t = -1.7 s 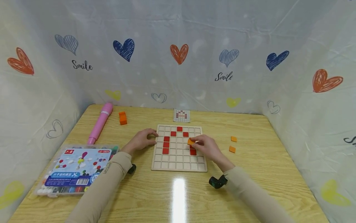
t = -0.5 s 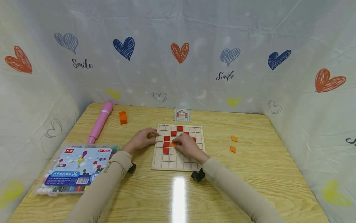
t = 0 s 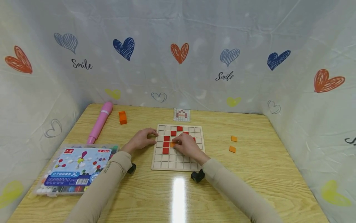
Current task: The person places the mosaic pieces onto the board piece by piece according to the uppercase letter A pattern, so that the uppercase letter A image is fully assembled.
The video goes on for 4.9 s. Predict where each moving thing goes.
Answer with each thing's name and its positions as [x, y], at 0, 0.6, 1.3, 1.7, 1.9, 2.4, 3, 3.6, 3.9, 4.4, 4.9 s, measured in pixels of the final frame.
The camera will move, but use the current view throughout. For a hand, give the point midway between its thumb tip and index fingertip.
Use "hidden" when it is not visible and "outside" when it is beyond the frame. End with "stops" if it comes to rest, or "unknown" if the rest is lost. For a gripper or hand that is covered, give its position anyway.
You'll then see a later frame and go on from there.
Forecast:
orange square mosaic tile: [233, 149] [233, 149] [233, 149] [232, 148] [229, 148] [227, 147] [227, 147] [214, 145] [200, 142] [184, 146] [180, 145]
right hand: [172, 143] [199, 143] [236, 147] [231, 147] [228, 147] [226, 147] [227, 148] [213, 145] [198, 143] [183, 145] [178, 145]

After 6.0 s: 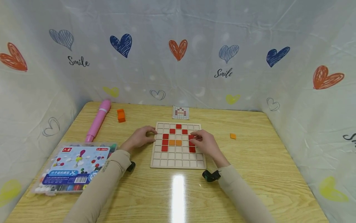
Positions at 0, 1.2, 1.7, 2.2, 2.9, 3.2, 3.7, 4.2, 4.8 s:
orange square mosaic tile: [233, 136] [233, 136] [232, 136] [231, 136] [229, 137] [215, 137] [196, 140] [186, 143] [185, 144]
right hand: [189, 138] [235, 136] [230, 135] [230, 136] [227, 137] [214, 137] [196, 140] [186, 143] [183, 143]

